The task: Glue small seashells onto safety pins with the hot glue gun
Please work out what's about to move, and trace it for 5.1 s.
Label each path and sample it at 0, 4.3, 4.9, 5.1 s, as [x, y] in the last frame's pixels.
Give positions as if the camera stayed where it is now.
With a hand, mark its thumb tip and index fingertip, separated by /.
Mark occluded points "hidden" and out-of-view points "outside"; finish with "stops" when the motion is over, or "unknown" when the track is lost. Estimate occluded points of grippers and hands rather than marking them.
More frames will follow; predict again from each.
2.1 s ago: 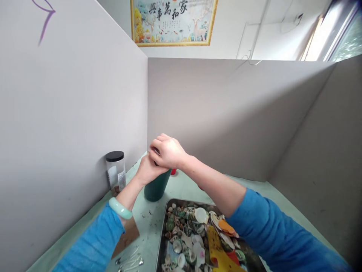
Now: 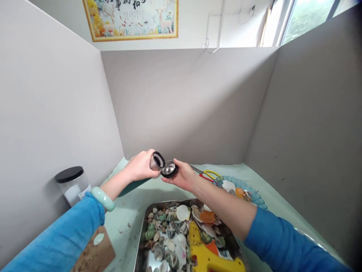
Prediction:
black and steel bottle lid: [169, 169] [129, 183] [109, 139] [110, 143]
right hand: [173, 161]/[168, 163] [138, 171]/[124, 185] [104, 141]/[104, 137] [105, 147]/[107, 142]

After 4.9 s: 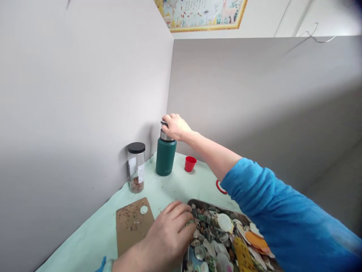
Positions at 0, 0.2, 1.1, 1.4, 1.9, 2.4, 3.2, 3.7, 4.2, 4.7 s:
yellow hot glue gun: [244, 258] [244, 258] outside outside outside [314, 263] [303, 261] [288, 254] outside outside
flat pale pink-white seashell: hidden hidden hidden hidden hidden [233, 262] outside outside [253, 260] [247, 245]
left hand: [188, 228]/[198, 231] [192, 234]/[201, 237] [196, 244]/[205, 243] [211, 242]/[210, 238] [221, 247]/[219, 243] [235, 261]/[238, 255] outside outside [265, 262]/[247, 241] [255, 252]/[238, 238]
right hand: [164, 125]/[163, 121] [162, 130]/[162, 126] outside outside outside outside/[293, 268] outside outside/[274, 266] outside outside

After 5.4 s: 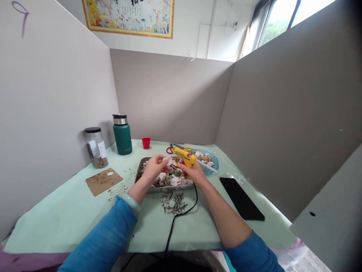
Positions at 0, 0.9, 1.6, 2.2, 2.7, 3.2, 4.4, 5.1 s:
yellow hot glue gun: [187, 157] [187, 157] [185, 159] [185, 160] [183, 163] [185, 161] stops
flat pale pink-white seashell: [168, 161] [167, 160] [164, 155] [164, 156] [165, 158] [166, 156] [166, 160] [178, 166]
left hand: [172, 159]/[167, 161] [172, 162]/[169, 160] [166, 152]/[164, 155] [165, 156]/[162, 156] [167, 158]/[163, 157] [166, 159]/[163, 158] [169, 158]/[165, 160] [135, 178]/[132, 181]

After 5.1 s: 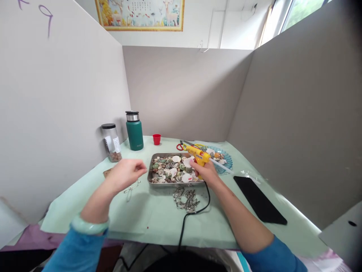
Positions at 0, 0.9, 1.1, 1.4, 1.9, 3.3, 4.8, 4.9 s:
left hand: [149, 172]/[146, 175] [131, 188]/[131, 191] [160, 179]/[162, 180] [190, 168]/[194, 169] [189, 158]/[188, 159] [194, 163]/[190, 160] [190, 158]/[188, 157] [190, 158]/[189, 156]

